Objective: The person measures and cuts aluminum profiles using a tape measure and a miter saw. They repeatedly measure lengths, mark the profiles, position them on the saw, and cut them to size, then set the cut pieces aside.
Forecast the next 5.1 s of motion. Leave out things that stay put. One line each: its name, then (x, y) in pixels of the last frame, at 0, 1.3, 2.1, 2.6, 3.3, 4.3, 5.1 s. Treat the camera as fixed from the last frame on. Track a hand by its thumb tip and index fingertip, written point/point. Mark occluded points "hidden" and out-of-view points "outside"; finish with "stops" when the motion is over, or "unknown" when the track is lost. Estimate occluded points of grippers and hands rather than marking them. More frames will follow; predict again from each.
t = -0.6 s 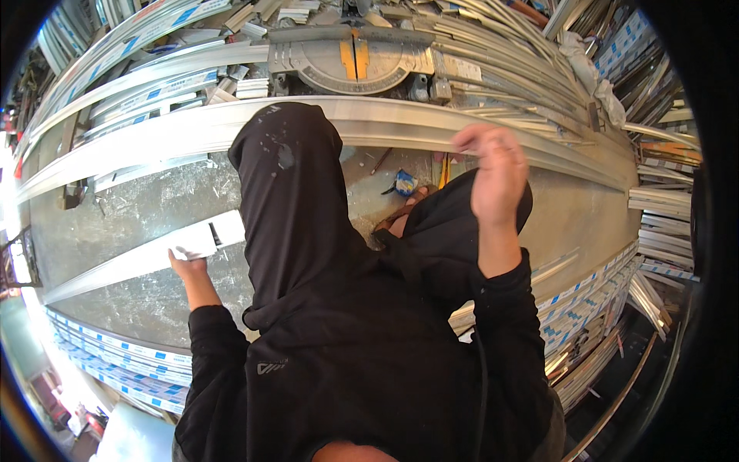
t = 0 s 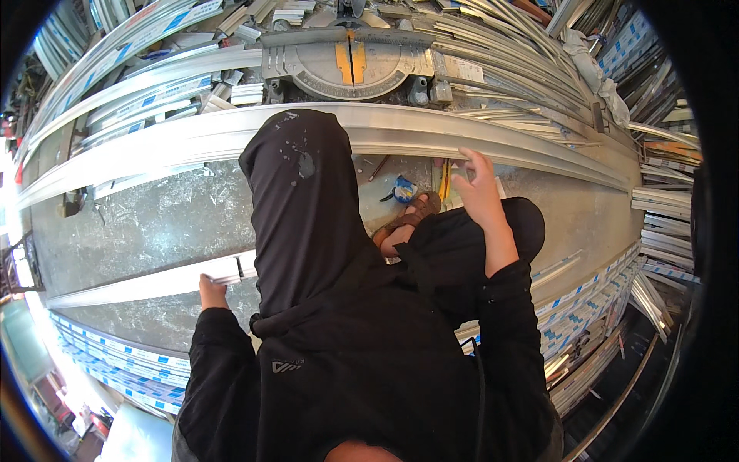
long silver aluminum profile: (185, 280) (116, 260) stops
long aluminum profile with blue labels: (364, 118) (210, 134) (187, 146) (209, 124) (192, 117) (271, 72) (359, 59)
long silver aluminum profile: (367, 141) (227, 156) (213, 167) (205, 168) (179, 167) (281, 178) (286, 167)
left hand: (214, 273)/(212, 271) (190, 159)/(207, 161) (181, 172)/(200, 167) (185, 169)/(203, 170) (169, 129)/(188, 110) (158, 172)/(143, 186) (183, 180)/(199, 178)
right hand: (458, 167)/(460, 156) (406, 120)/(414, 111) (403, 143)/(418, 143) (396, 102)/(412, 104) (403, 116)/(415, 131) (387, 76)/(383, 51) (399, 175)/(388, 137)

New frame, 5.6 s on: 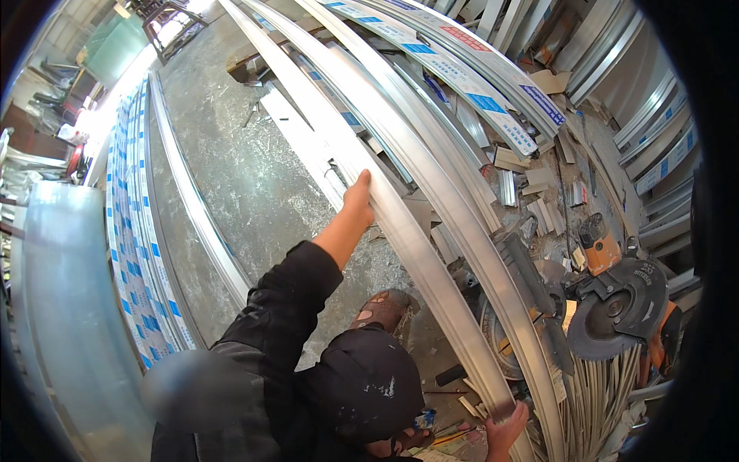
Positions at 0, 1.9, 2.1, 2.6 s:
long silver aluminum profile: (398, 231) (487, 363) stops
dark red pencil: hidden (437, 384) (438, 379) outside
left hand: (366, 171)/(374, 177) (399, 300)/(396, 307) (401, 291)/(399, 305) (379, 456)/(405, 413)
right hand: (493, 419)/(520, 402) (442, 383)/(438, 390) (444, 380)/(439, 385) outside

